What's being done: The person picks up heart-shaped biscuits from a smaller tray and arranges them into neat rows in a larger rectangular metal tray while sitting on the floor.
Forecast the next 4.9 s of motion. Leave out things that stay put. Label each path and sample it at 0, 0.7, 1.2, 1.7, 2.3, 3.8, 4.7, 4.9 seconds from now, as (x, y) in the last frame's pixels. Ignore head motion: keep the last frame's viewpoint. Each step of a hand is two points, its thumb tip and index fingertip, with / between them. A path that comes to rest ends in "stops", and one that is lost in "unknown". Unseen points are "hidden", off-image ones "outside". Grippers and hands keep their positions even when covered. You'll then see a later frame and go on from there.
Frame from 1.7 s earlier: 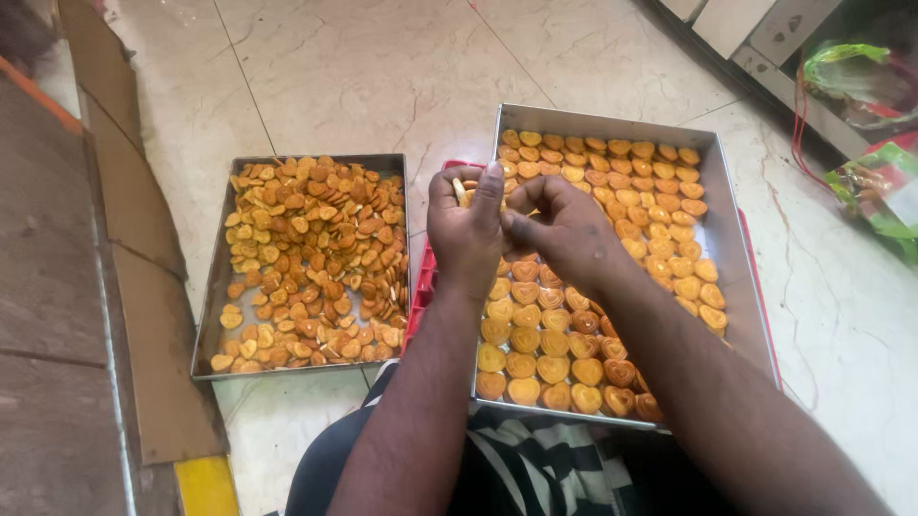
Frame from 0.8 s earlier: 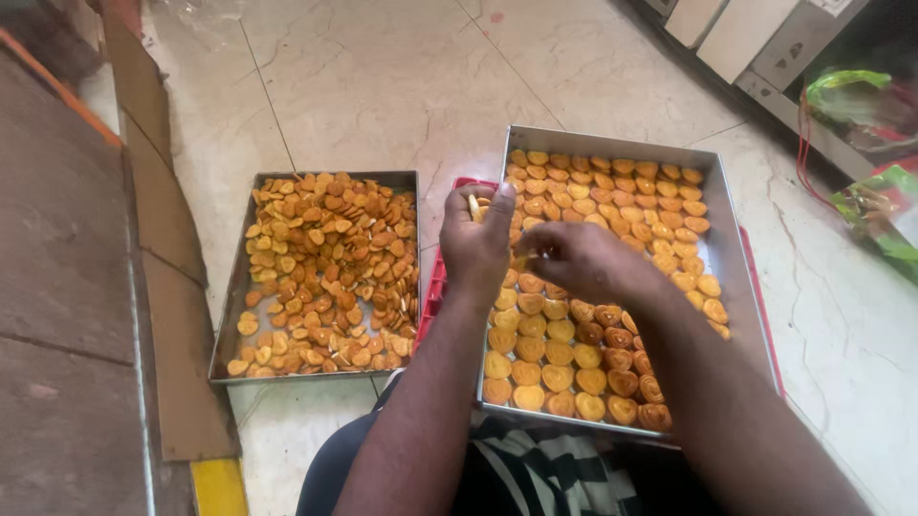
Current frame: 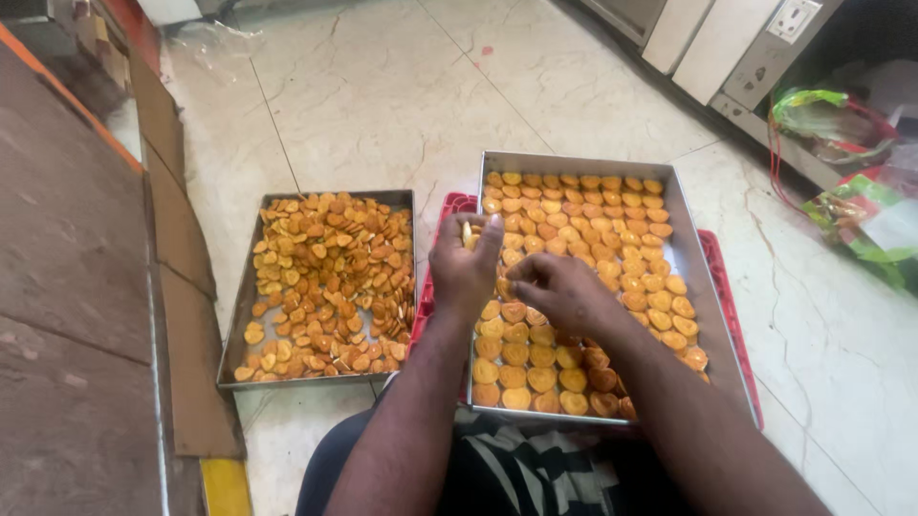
handful of heart-shaped biscuits: (470, 235) (451, 233) (451, 232) (470, 238) (488, 246) (473, 251) (493, 252) (524, 256)
heart-shaped biscuit: (505, 288) (496, 324) hidden hidden hidden hidden hidden hidden
heart-shaped biscuit: hidden hidden hidden hidden (514, 270) (528, 311) (526, 298) hidden
left hand: (499, 221)/(484, 227) (472, 217)/(466, 219) (473, 216)/(468, 219) (490, 220)/(487, 227) (505, 228)/(506, 237) (445, 205)/(471, 220) (477, 216)/(491, 227) (536, 237)/(530, 244)
right hand: (514, 287)/(515, 280) (498, 323)/(500, 316) (497, 331)/(497, 322) (498, 314)/(503, 302) (512, 293)/(519, 262) (531, 321)/(530, 310) (522, 309)/(528, 292) (537, 287)/(548, 256)

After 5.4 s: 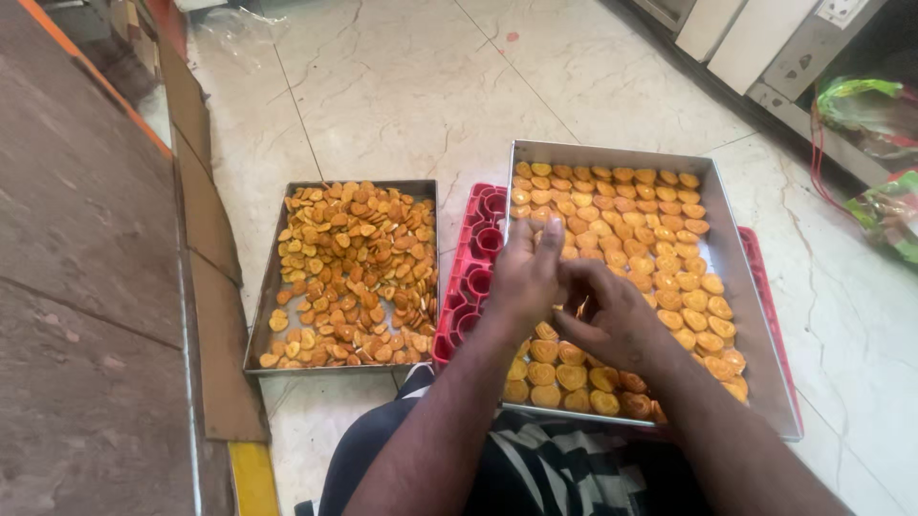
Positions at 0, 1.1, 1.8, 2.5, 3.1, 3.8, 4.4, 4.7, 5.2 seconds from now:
handful of heart-shaped biscuits: (536, 241) (538, 248) (532, 257) (534, 255) (575, 272) (549, 252) (510, 232) (368, 251) (364, 248)
heart-shaped biscuit: hidden (579, 293) (584, 311) (579, 318) hidden hidden hidden hidden hidden
heart-shaped biscuit: hidden hidden hidden hidden hidden (582, 286) (567, 310) stops
left hand: (560, 221)/(555, 239) (557, 230)/(555, 247) (531, 220)/(534, 236) (537, 222)/(539, 237) (598, 261)/(577, 274) (574, 236)/(569, 261) (527, 216)/(522, 236) (345, 239)/(360, 237) (339, 236)/(347, 234)
right hand: (558, 306)/(567, 271) (582, 303)/(582, 283) (586, 320)/(578, 302) (581, 328)/(582, 319) (587, 297)/(593, 258) (586, 300)/(591, 284) (572, 319)/(587, 316) (573, 313)/(584, 314) (567, 321)/(575, 318)

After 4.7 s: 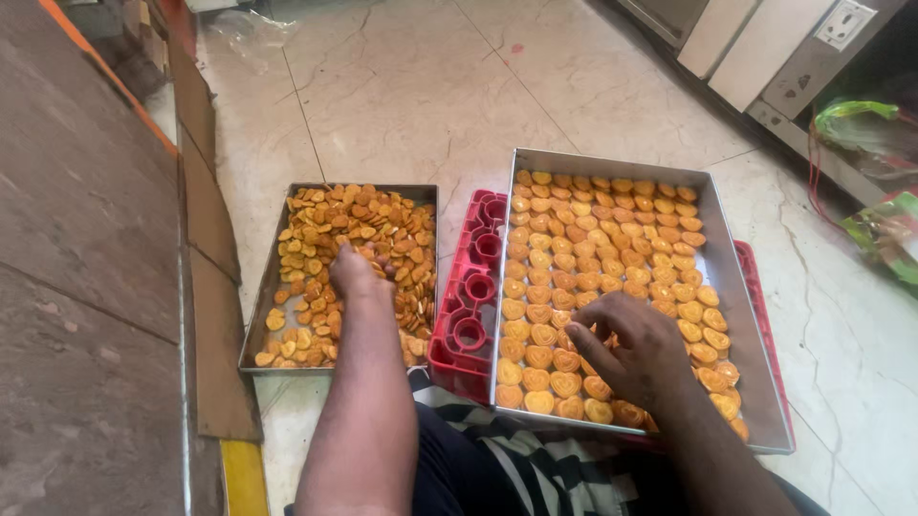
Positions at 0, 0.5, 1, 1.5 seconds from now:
handful of heart-shaped biscuits: (366, 257) (362, 254) (459, 241) (574, 305)
left hand: (343, 244)/(358, 243) (337, 241)/(345, 239) (448, 213)/(450, 223) (545, 255)/(575, 278)

